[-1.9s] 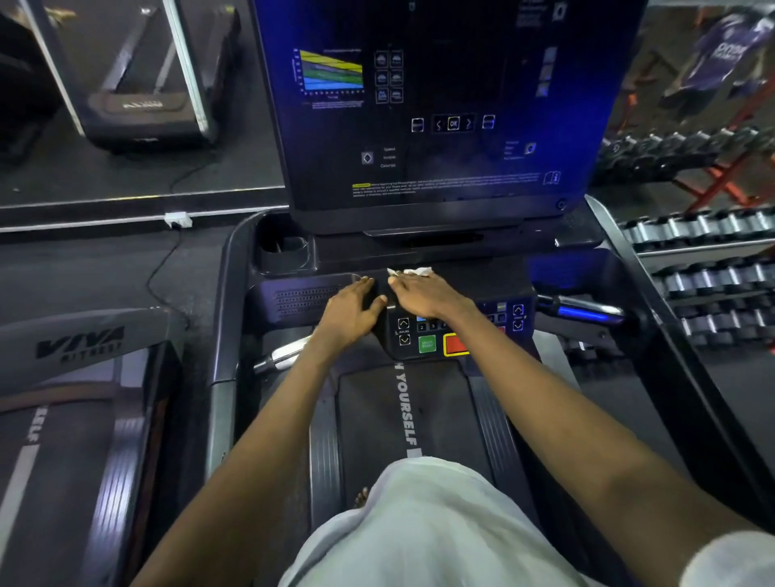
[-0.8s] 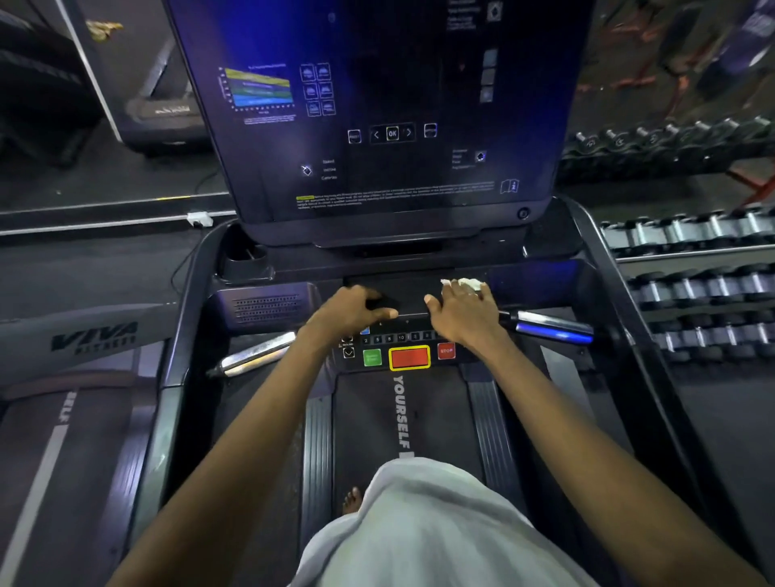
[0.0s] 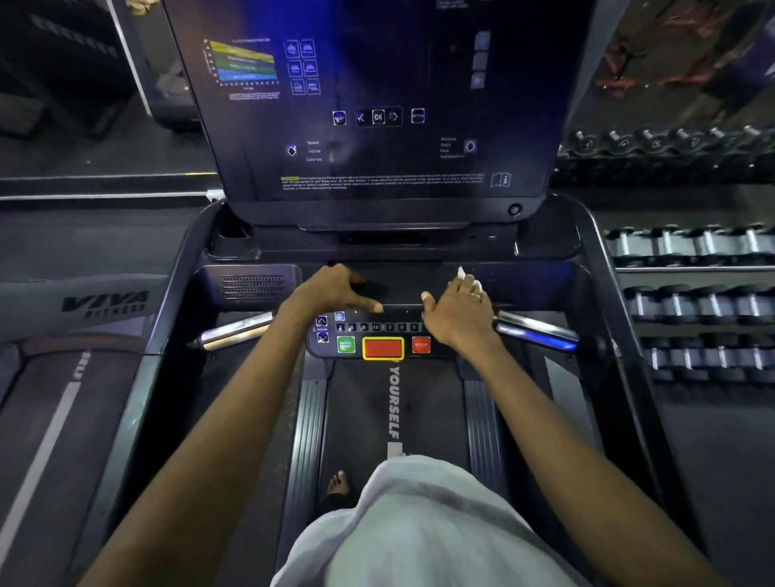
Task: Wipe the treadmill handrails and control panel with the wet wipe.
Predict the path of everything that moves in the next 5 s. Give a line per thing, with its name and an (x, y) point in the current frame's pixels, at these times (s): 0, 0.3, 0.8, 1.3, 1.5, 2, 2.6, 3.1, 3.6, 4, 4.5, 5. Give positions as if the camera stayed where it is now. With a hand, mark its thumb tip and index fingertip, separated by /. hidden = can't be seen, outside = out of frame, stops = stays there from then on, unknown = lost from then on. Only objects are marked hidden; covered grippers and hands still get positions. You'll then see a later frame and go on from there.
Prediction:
white wet wipe: (466, 278) (477, 282) (474, 289) (366, 295) (311, 303) (264, 304) (241, 313) (206, 329) (214, 329) (259, 313) (284, 346) (225, 350)
left hand: (382, 310)/(363, 285) (382, 309)/(361, 280) (356, 311)/(345, 279) (274, 337)/(261, 308) (250, 346)/(243, 316) (213, 353)/(213, 322) (183, 358)/(184, 326) (165, 354)/(162, 323) (169, 356)/(169, 325) (195, 354)/(198, 332) (197, 343)/(203, 334) (194, 344)/(203, 333)
right hand: (430, 294)/(466, 278) (442, 290)/(475, 284) (431, 302)/(458, 281) (367, 307)/(354, 282) (312, 328)/(294, 306) (267, 352)/(243, 307) (245, 369)/(222, 318) (232, 387)/(194, 340) (239, 381)/(208, 335) (270, 344)/(246, 317) (284, 354)/(285, 332) (232, 364)/(222, 350)

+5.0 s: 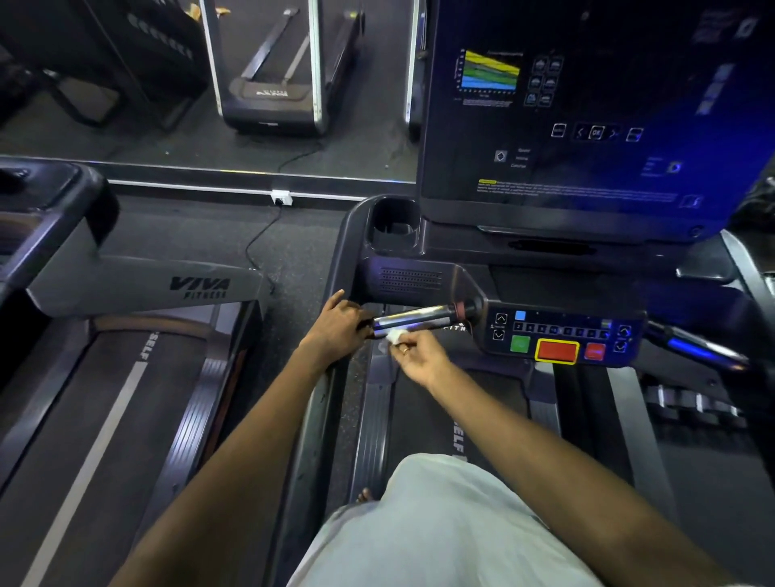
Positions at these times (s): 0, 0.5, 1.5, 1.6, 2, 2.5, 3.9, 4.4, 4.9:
white wet wipe: (396, 336) (394, 345) (494, 268) (524, 248) (703, 124) outside outside outside outside
left hand: (368, 328)/(371, 318) (369, 323)/(375, 313) (441, 277)/(444, 254) (456, 252)/(461, 228) (588, 142)/(604, 103) (672, 8)/outside outside outside outside
right hand: (400, 350)/(397, 336) (402, 346)/(393, 336) (511, 271)/(494, 259) (550, 248)/(532, 233) (738, 123)/(724, 103) outside outside outside (751, 76)/outside

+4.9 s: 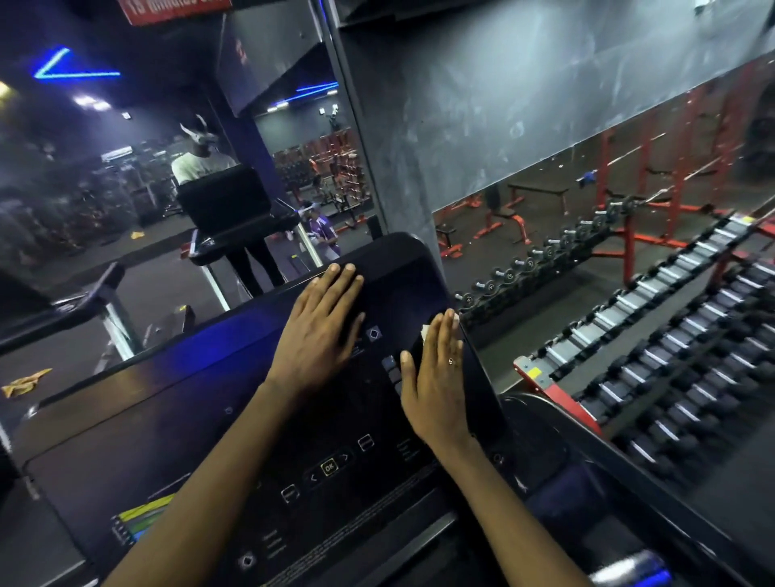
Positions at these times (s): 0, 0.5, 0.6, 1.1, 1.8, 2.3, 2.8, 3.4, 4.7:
white wet wipe: (427, 332) (420, 352) (438, 344) (479, 443) (396, 313) (359, 275) (346, 278) (378, 357) (444, 488)
left hand: (357, 314)/(351, 274) (356, 318)/(352, 275) (357, 319)/(351, 275) (372, 341)/(365, 294) (327, 336)/(320, 284) (308, 342)/(292, 285) (284, 352)/(273, 299) (285, 371)/(271, 316) (331, 439)/(338, 396)
right hand: (408, 354)/(442, 320) (406, 366)/(438, 334) (421, 362)/(454, 333) (448, 448)/(495, 434) (373, 328)/(414, 300) (358, 292)/(391, 253) (333, 298)/(364, 258) (364, 377)/(395, 340) (424, 502)/(465, 475)

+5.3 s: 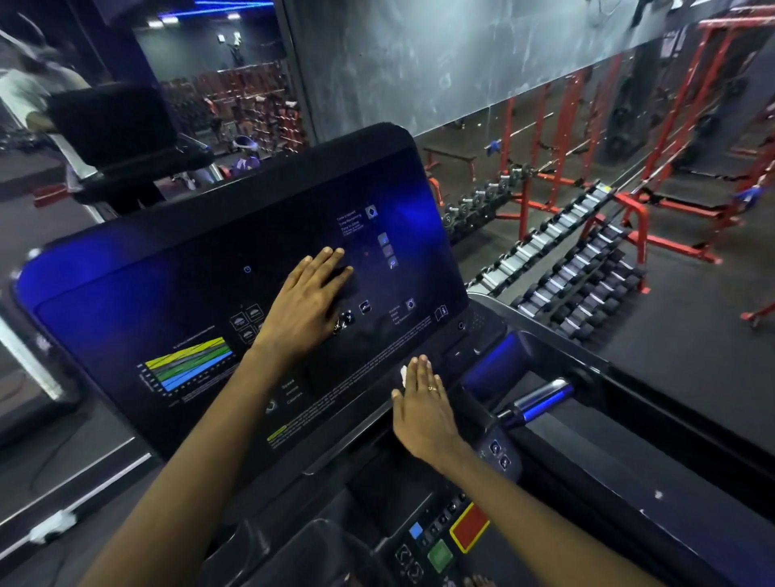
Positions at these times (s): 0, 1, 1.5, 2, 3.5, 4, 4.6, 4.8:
white wet wipe: (406, 374) (367, 421) (385, 391) (429, 333) (372, 251) (388, 305) (422, 352) (423, 342)
left hand: (338, 300)/(343, 265) (315, 299)/(308, 254) (300, 292)/(284, 241) (290, 286)/(273, 233) (275, 277)/(253, 218) (282, 311)/(264, 254) (280, 311)/(262, 257) (268, 303)/(242, 246)
right hand: (406, 388)/(417, 356) (367, 418)/(363, 420) (392, 388)/(388, 388) (428, 337)/(431, 334) (336, 286)/(371, 254) (371, 339)/(389, 319) (395, 373)/(420, 356) (383, 356)/(415, 347)

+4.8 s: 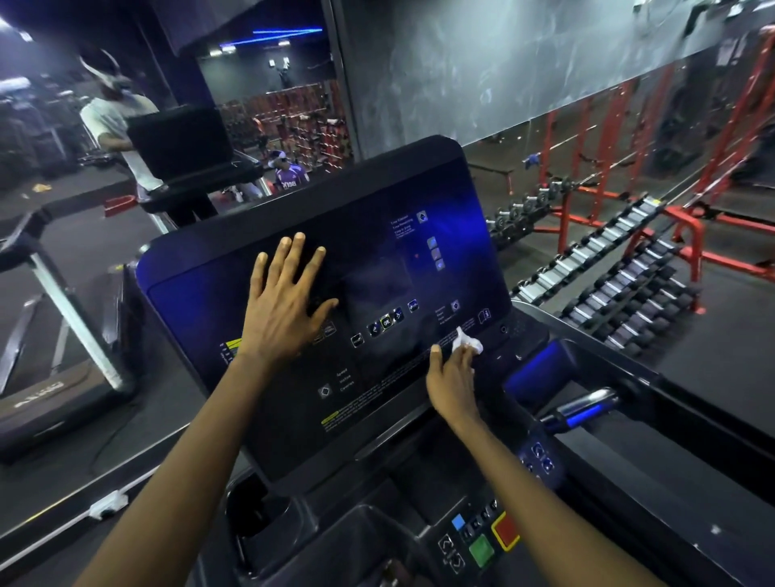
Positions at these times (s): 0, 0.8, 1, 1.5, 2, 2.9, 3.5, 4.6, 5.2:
white wet wipe: (466, 343) (373, 189) (338, 189) (368, 180) (411, 269) (416, 370) (343, 291) (293, 211) (181, 242)
left hand: (329, 297)/(310, 244) (312, 285)/(273, 228) (311, 286)/(273, 228) (308, 287)/(268, 229) (310, 310)/(273, 251) (323, 341)/(293, 286) (286, 366)/(239, 323) (258, 363)/(187, 330) (210, 387)/(180, 360)
right hand: (428, 353)/(458, 347) (348, 226)/(379, 195) (324, 234)/(348, 196) (338, 217)/(373, 189) (381, 302)/(415, 280) (387, 412)/(419, 375) (343, 335)/(354, 291) (279, 270)/(299, 219) (191, 303)/(195, 242)

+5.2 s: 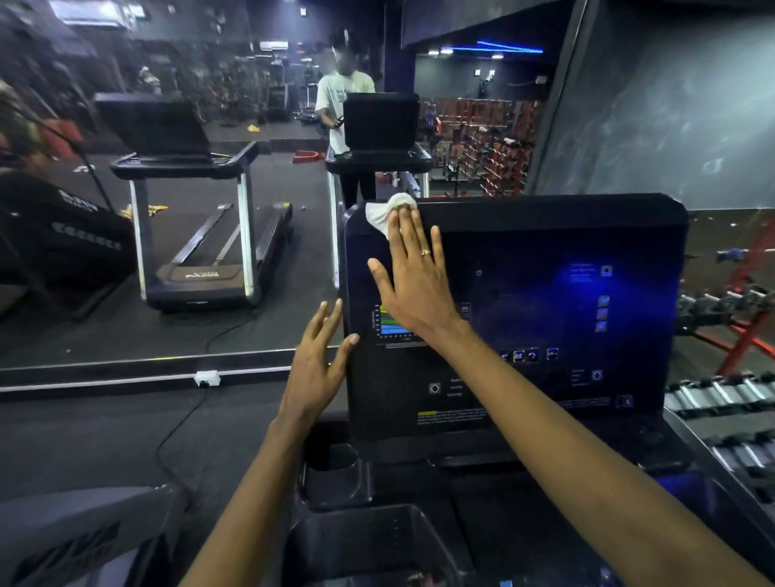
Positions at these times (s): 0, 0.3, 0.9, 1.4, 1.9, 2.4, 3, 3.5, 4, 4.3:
white wet wipe: (389, 212) (364, 240) (350, 221) (353, 348) (359, 405) (371, 449) (415, 356) (429, 336) (482, 328) (480, 267)
left hand: (352, 337)/(339, 304) (339, 327)/(338, 302) (346, 356)/(342, 329) (320, 339)/(344, 339) (348, 358)/(346, 336) (355, 365)/(344, 343) (353, 364)/(352, 349) (359, 345)/(351, 321) (356, 347)/(341, 305) (376, 344)/(360, 301)
right hand: (373, 263)/(397, 216) (367, 287)/(376, 239) (349, 271)/(362, 223) (360, 392)/(364, 344) (374, 449)/(369, 404) (396, 485)/(385, 442) (409, 395)/(429, 351) (406, 384)/(432, 341) (452, 358)/(487, 328) (442, 303)/(482, 268)

